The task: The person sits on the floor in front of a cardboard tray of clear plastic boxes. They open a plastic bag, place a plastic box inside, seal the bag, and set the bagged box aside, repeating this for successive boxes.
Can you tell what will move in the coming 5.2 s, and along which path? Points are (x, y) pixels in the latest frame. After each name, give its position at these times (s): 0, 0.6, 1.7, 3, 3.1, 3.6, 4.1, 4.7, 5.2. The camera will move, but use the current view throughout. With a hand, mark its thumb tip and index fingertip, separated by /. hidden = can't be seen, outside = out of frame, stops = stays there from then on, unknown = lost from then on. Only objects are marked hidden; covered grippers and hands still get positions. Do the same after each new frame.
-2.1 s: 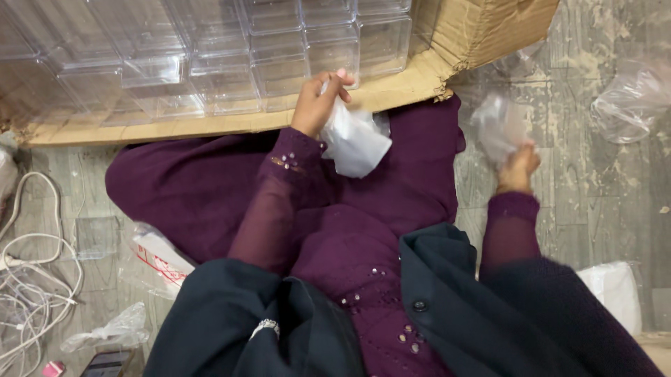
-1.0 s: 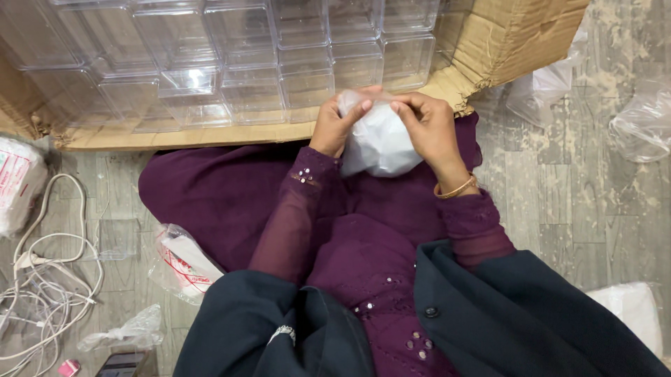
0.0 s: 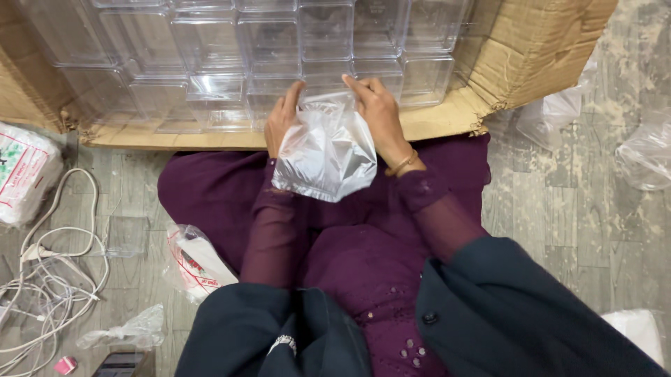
bunch of white plastic bags: (323, 162) (371, 178) (168, 194) (217, 173) (211, 180) (195, 180) (230, 201) (242, 203) (245, 205)
clear plastic box: (327, 96) (385, 146) (576, 89) hidden hidden hidden hidden hidden hidden
clear plastic bag: (327, 134) (383, 157) (576, 88) hidden hidden hidden hidden hidden hidden
clear plastic box: (273, 99) (273, 99) (273, 99) (292, 115) (299, 123) (296, 118) (299, 141) (300, 149) (304, 149)
left hand: (308, 108)/(299, 81) (354, 129)/(355, 123) (155, 140)/(128, 123) (300, 119)/(294, 99) (290, 123)/(287, 102) (273, 118)/(264, 117) (275, 145)/(273, 148) (277, 143)/(287, 137) (283, 141)/(295, 136)
right hand: (361, 101)/(344, 77) (412, 136)/(413, 127) (609, 74)/(596, 66) (376, 117)/(395, 76) (374, 112)/(391, 71) (331, 144)/(330, 117) (328, 147)/(323, 122) (322, 186)/(323, 93) (322, 195)/(318, 106)

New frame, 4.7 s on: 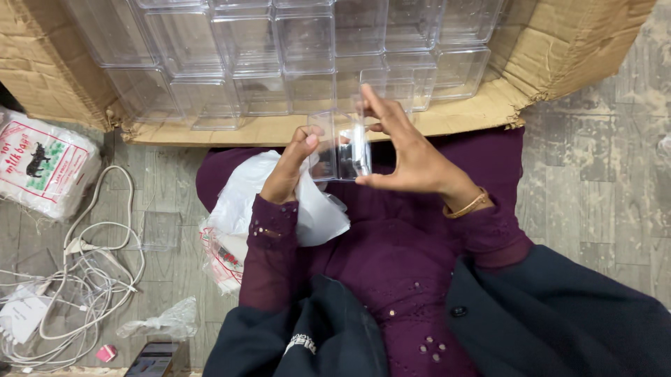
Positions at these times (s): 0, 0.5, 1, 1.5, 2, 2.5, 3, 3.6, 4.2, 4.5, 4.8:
bunch of white plastic bags: (278, 199) (281, 201) (284, 200) (289, 200) (310, 181) (326, 187) (336, 195) (301, 168) (294, 182) (331, 157) (387, 161)
clear plastic box: (341, 145) (345, 145) (347, 144) (352, 145) (395, 108) (401, 102) (401, 102) (404, 109) (406, 150) (430, 208) (569, 175)
clear plastic bag: hidden hidden hidden hidden hidden (349, 166) (369, 179) (418, 146) (413, 161) (433, 200) (567, 175)
left hand: (313, 139)/(320, 133) (319, 137)/(328, 132) (322, 135)/(332, 131) (334, 137)/(338, 134) (298, 118)/(300, 103) (337, 125)/(342, 115) (361, 129)/(366, 134) (370, 96)/(362, 88) (374, 125)/(373, 119) (417, 115)/(418, 111) (395, 121)/(394, 98)
right hand: (359, 182)/(365, 87) (358, 191)/(359, 100) (361, 190)/(362, 99) (364, 190)/(363, 103) (369, 135)/(417, 78) (364, 144)/(363, 139) (399, 120)/(393, 120) (442, 97)/(430, 77) (433, 119)/(420, 122) (454, 155)/(427, 166) (612, 171)/(600, 169)

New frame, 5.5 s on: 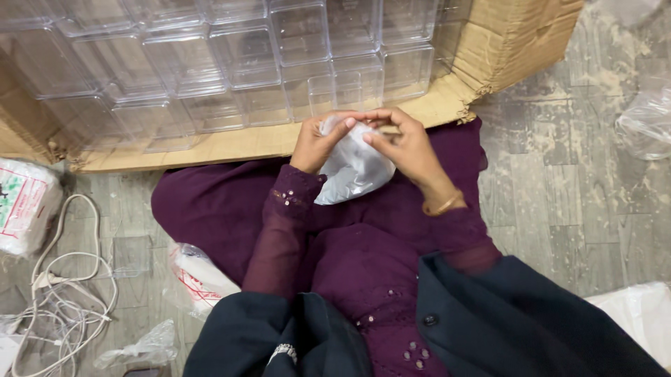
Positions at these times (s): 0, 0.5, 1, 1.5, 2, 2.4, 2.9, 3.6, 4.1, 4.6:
bunch of white plastic bags: (351, 165) (351, 177) (342, 155) (371, 182) (313, 173) (187, 240) (150, 314) (158, 259) (195, 231) (159, 283)
clear plastic box: (335, 94) (335, 94) (336, 94) (377, 143) (362, 198) (534, 153) hidden hidden hidden hidden
clear plastic bag: (356, 152) (356, 161) (341, 128) (378, 164) (364, 192) (534, 153) hidden hidden hidden hidden
clear plastic box: hidden hidden hidden (359, 85) (359, 85) (359, 85) (359, 85) (362, 90) (344, 53) (355, 87)
left hand: (351, 123)/(359, 121) (330, 114)/(335, 127) (308, 86)/(297, 99) (342, 122)/(340, 119) (363, 119)/(361, 112) (172, 221)/(160, 213) (144, 255)/(135, 254) (126, 233)/(118, 225) (219, 174)/(208, 155) (104, 250)/(67, 237)
right hand: (377, 130)/(377, 115) (376, 109)/(369, 125) (370, 78)/(358, 64) (402, 120)/(396, 113) (393, 161)/(378, 158) (575, 151)/(560, 145) (561, 91)/(561, 80) (348, 73)/(357, 42) (357, 90)/(352, 88) (346, 115)/(337, 89)

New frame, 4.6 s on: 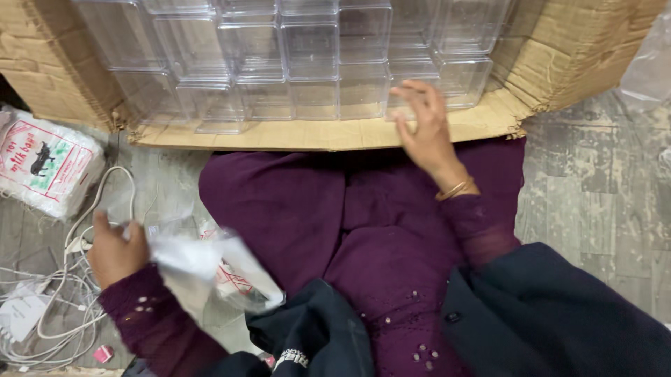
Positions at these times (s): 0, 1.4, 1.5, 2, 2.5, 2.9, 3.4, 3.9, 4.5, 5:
bunch of white plastic bags: (187, 262) (188, 158) (192, 163) (197, 156) (201, 154) (202, 152) (245, 186) (218, 188) (215, 186) (217, 144)
clear plastic box: (413, 92) (368, 106) (359, 106) (364, 106) stops
clear plastic box: hidden hidden hidden (257, 55) (265, 55) (275, 54) (314, 101) (307, 97) stops
clear plastic box: hidden hidden hidden hidden hidden hidden hidden (382, 185) (369, 174) (511, 91)
left hand: (141, 223)/(108, 206) (305, 120)/(276, 105) (305, 118)/(273, 111) (272, 92)/(266, 81) (261, 80)/(243, 72) (263, 82)/(252, 71) (315, 140)/(305, 118) (294, 123)/(276, 103) (271, 110)/(268, 103) (201, 54)/(179, 64)
right hand: (394, 119)/(391, 92) (386, 109)/(392, 85) (374, 111)/(378, 87) unknown

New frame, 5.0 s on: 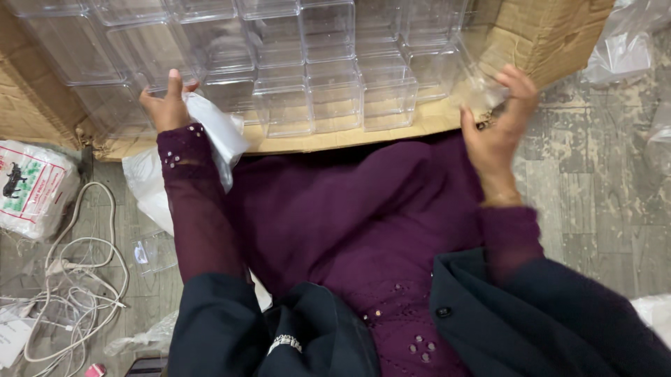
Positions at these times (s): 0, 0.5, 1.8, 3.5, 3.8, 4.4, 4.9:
bunch of white plastic bags: (194, 152) (195, 209) (174, 196) (161, 148) (162, 149) (167, 224) (260, 208)
clear plastic box: (479, 79) (448, 68) (447, 80) stops
clear plastic box: (157, 58) (197, 104) (160, 113) hidden hidden hidden hidden
clear plastic box: hidden hidden (88, 51) (88, 55) (87, 60) (90, 146) (344, 122)
clear plastic box: hidden hidden hidden outside (193, 3) (360, 45) (401, 113)
left hand: (168, 61)/(147, 73) (201, 131)/(171, 127) (146, 136)/(112, 95) (76, 66)/(103, 73) (91, 69)/(87, 78) (103, 173)/(91, 179) (345, 144)/(313, 138)
right hand: (454, 113)/(490, 80) (429, 104)/(454, 84) outside outside (205, 2)/outside (383, 69)/(400, 13) (423, 122)/(437, 81)

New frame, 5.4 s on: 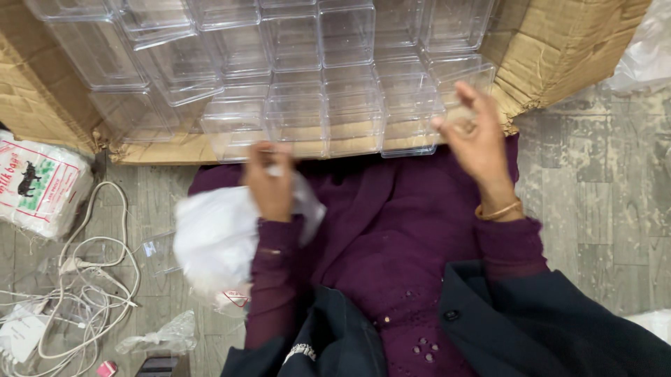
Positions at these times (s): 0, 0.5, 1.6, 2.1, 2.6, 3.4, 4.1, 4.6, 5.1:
bunch of white plastic bags: (231, 232) (192, 148) (323, 208) (336, 194) (375, 201) (364, 204) (381, 192) (348, 194) (413, 193)
clear plastic box: (409, 124) (409, 124) (409, 124) (409, 124) (409, 124) (409, 124) (424, 151) (438, 159) (527, 190)
clear plastic bag: hidden hidden hidden hidden (392, 179) (401, 185) (418, 171) (433, 174) (515, 198)
left hand: (282, 148)/(271, 145) (178, 72)/(144, 70) (335, 115)/(345, 108) (356, 104)/(360, 105) (387, 150)/(375, 147) (372, 127)/(362, 125) (381, 138)/(390, 123) (405, 127)/(410, 116) (483, 132)/(479, 129)
right hand: (436, 122)/(457, 84) (451, 113)/(461, 87) (464, 112)/(503, 63) (377, 173)/(383, 148) (410, 160)/(411, 154) (442, 121)/(436, 113) (464, 135)/(457, 118) (467, 129)/(465, 124) (533, 188)/(508, 169)

